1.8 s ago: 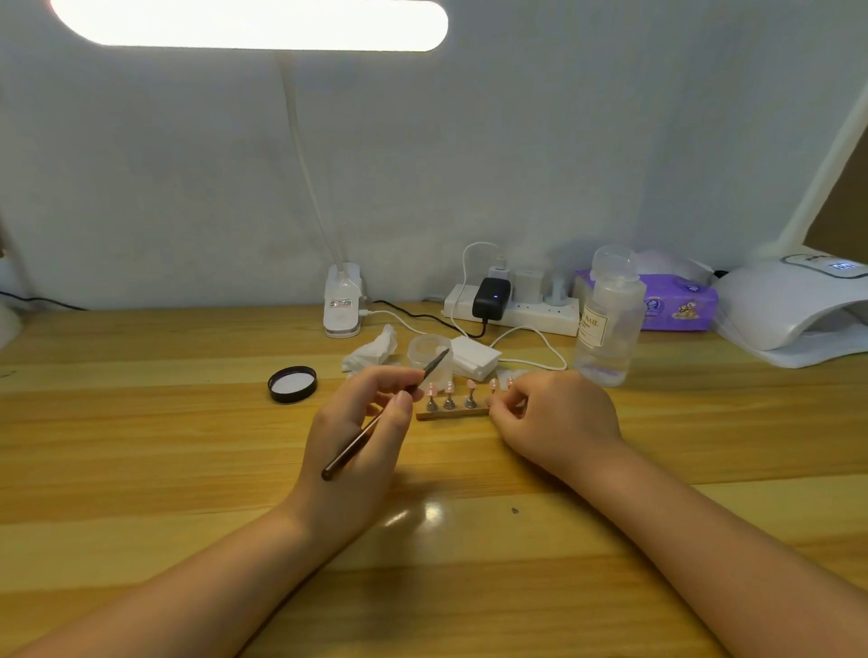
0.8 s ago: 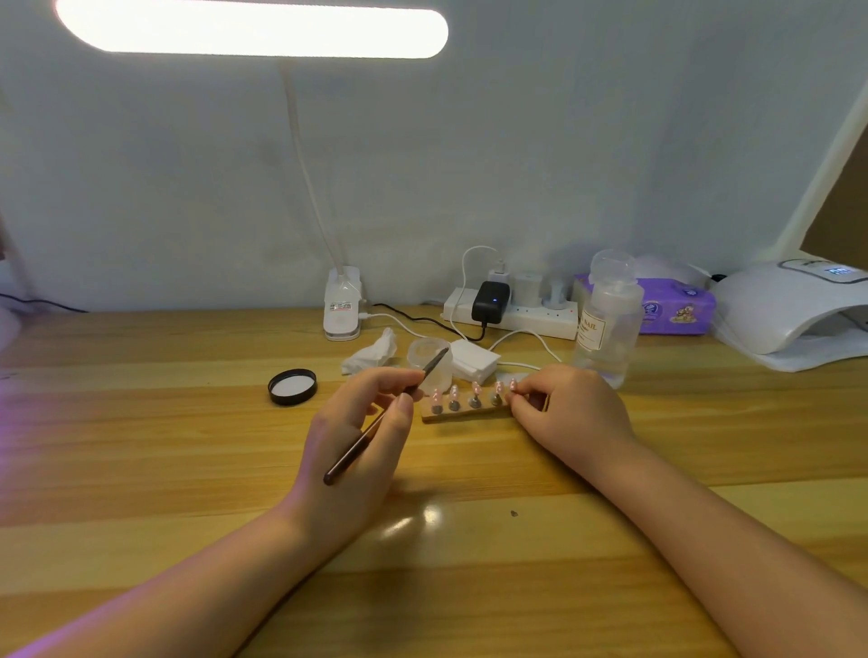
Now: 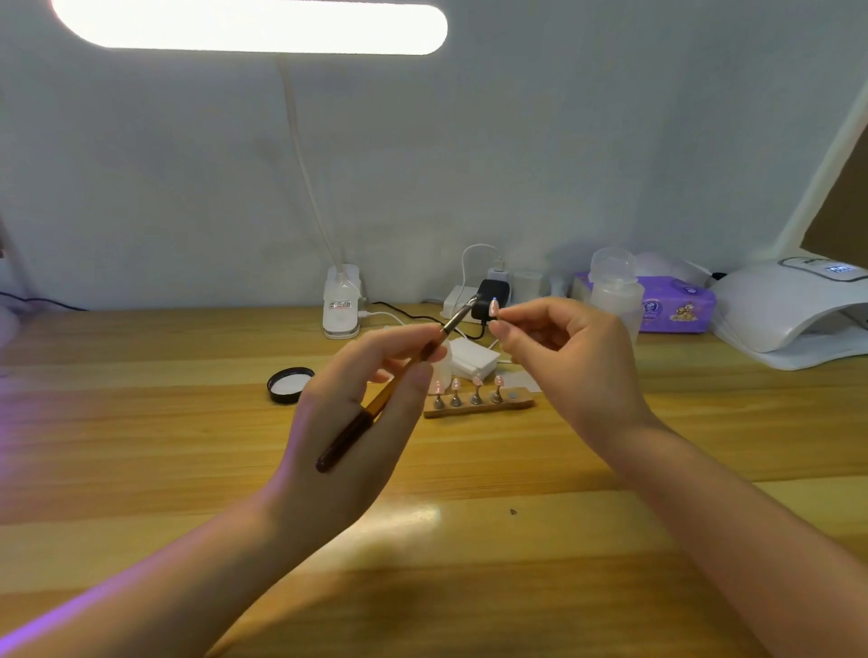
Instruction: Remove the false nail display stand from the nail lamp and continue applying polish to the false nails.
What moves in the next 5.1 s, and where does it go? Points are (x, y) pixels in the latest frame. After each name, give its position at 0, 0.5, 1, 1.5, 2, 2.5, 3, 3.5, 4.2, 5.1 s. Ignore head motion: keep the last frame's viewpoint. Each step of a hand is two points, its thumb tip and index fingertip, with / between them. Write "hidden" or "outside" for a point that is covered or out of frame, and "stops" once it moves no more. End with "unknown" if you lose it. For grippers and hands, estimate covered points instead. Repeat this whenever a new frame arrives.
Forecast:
brown nail brush: (396, 384) (400, 394) (383, 402) (386, 381) (411, 400) (411, 401) (399, 409) (401, 397) (401, 397) (391, 382)
pink false nail on metal peg: (494, 311) (486, 316) (484, 322) (487, 323) (482, 323) (483, 322) (487, 327) (484, 328) (486, 331) (483, 336)
left hand: (424, 362)/(442, 324) (430, 372)/(452, 340) (409, 369)/(441, 353) (421, 361)/(434, 338) (437, 384)/(450, 344) (433, 385)/(452, 353) (426, 383)/(449, 358) (429, 378)/(448, 348) (429, 380)/(451, 352) (411, 366)/(440, 346)
right hand: (494, 324)/(492, 311) (486, 329)/(481, 307) (485, 335)/(478, 315) (487, 336)/(484, 319) (487, 339)/(480, 319) (489, 339)/(481, 318) stops

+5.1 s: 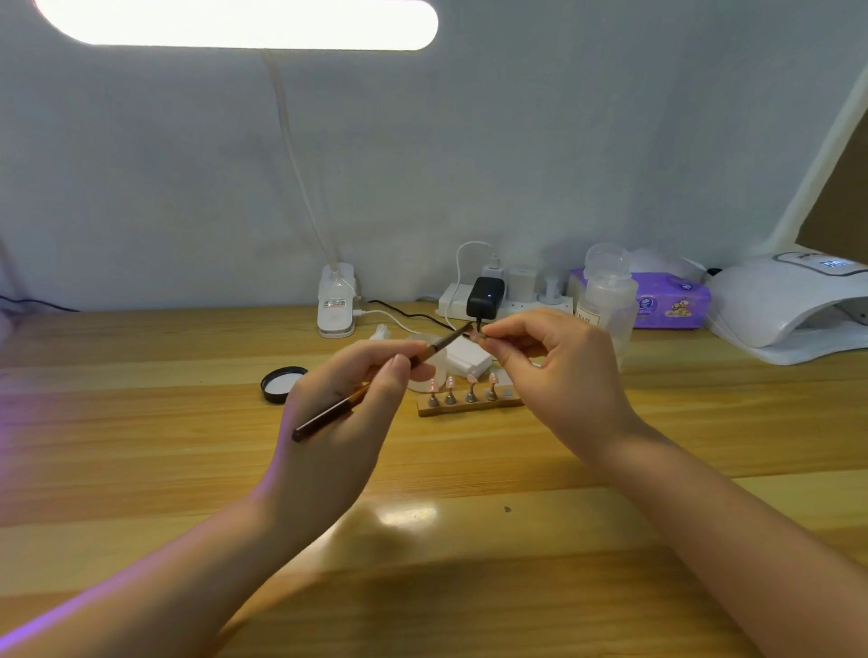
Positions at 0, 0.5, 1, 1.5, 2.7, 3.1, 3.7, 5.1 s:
brown nail brush: (382, 381) (376, 380) (379, 387) (367, 382) (371, 400) (376, 391) (392, 388) (391, 392)
left hand: (402, 365)/(432, 344) (393, 361)/(423, 342) (401, 362)/(425, 346) (387, 363)/(413, 345) (395, 377)/(423, 357) (396, 370)/(431, 352) (419, 374)/(441, 367) (410, 378)/(434, 351)

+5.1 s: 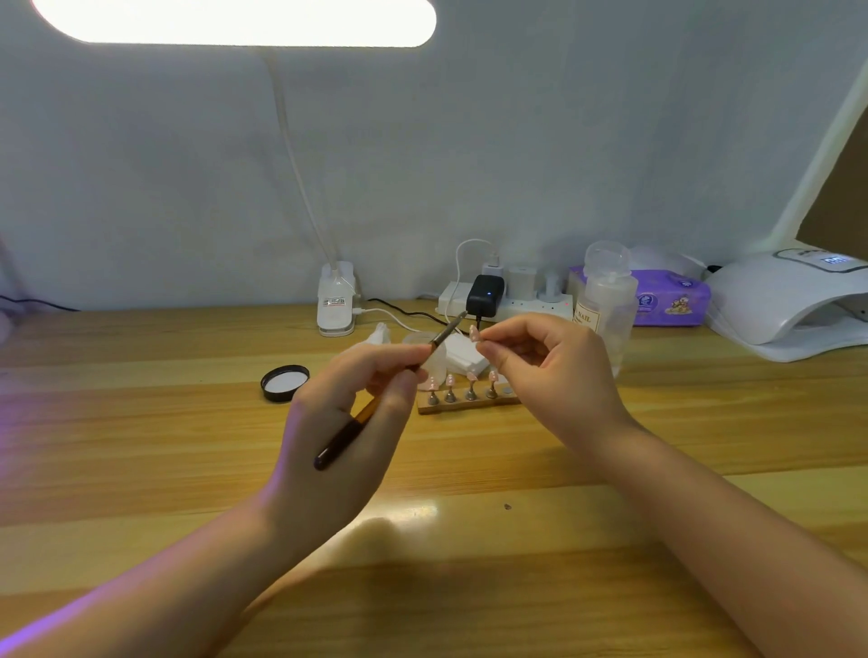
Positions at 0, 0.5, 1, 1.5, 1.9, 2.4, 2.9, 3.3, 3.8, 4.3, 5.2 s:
brown nail brush: (391, 389) (391, 404) (392, 394) (380, 402) (385, 409) (393, 417) (396, 419) (397, 421) (394, 416) (395, 418) (409, 414)
pink false nail on metal peg: (473, 334) (474, 335) (472, 337) (482, 331) (538, 332) (513, 379) (515, 380) (515, 380) (516, 388) (512, 384) (482, 344)
left hand: (409, 375)/(433, 348) (407, 382)/(437, 363) (409, 376)/(434, 352) (398, 379)/(428, 360) (400, 394)/(425, 369) (409, 402)/(431, 375) (412, 404)/(434, 385) (415, 406)/(437, 386) (412, 403)/(435, 382) (413, 406)/(434, 382) (426, 397)/(449, 375)
right hand: (480, 346)/(475, 333) (484, 346)/(476, 332) (481, 348)/(474, 333) (488, 342)/(483, 330) (535, 337)/(536, 334) (510, 383)/(512, 378) (509, 383)/(507, 379) (509, 380)/(507, 380) (503, 403)/(513, 388) (505, 393)/(504, 379) (484, 354)/(478, 334)

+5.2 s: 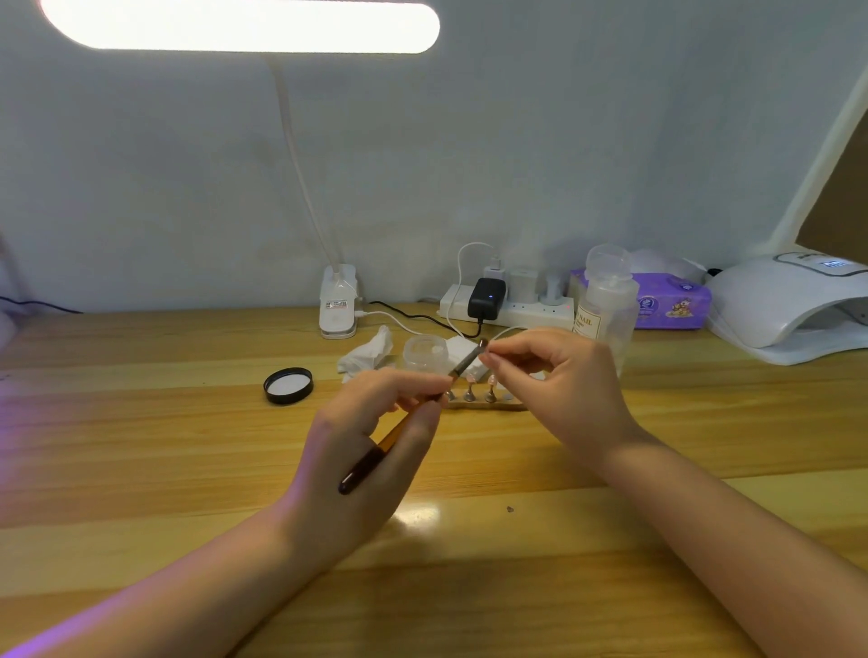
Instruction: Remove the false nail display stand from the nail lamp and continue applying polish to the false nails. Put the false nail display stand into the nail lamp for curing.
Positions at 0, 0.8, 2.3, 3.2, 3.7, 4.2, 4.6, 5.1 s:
brown nail brush: (412, 417) (392, 415) (357, 384) (727, 380) (721, 392) (711, 393) stops
wooden false nail display stand: (472, 404) (472, 404) (501, 326) outside (857, 346) (828, 334) stops
pink false nail on metal peg: (484, 347) (513, 372) (561, 325) hidden hidden hidden hidden hidden
left hand: (429, 400)/(452, 378) (406, 396)/(428, 381) (373, 371)/(374, 336) (744, 379)/(745, 368) (743, 391)/(718, 391) (717, 395)/(717, 386) (735, 387)/(721, 386) (727, 393)/(721, 389)
right hand: (487, 357)/(480, 337) (507, 375)/(511, 378) (536, 348)/(554, 344) outside (860, 364)/outside (825, 332)/(838, 340) (836, 266)/(818, 235) (824, 262)/(799, 265)

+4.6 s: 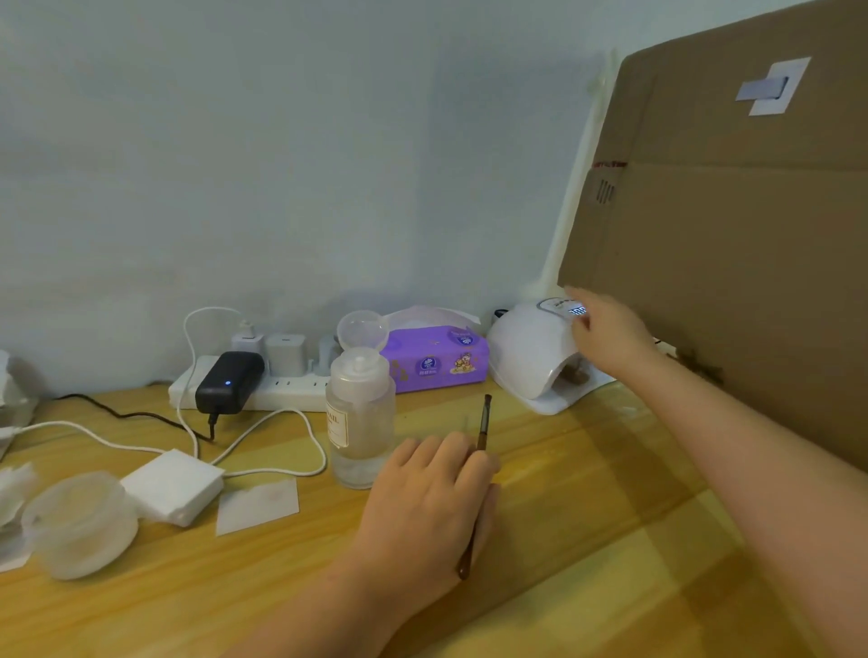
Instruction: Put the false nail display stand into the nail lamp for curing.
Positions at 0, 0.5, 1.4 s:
brown nail brush: (477, 486) (474, 487) (283, 621)
left hand: (493, 482)/(485, 476) (487, 488)/(486, 478) (290, 620)/(315, 583)
right hand: (581, 314)/(566, 285) (574, 309)/(558, 310) (428, 434)/(464, 469)

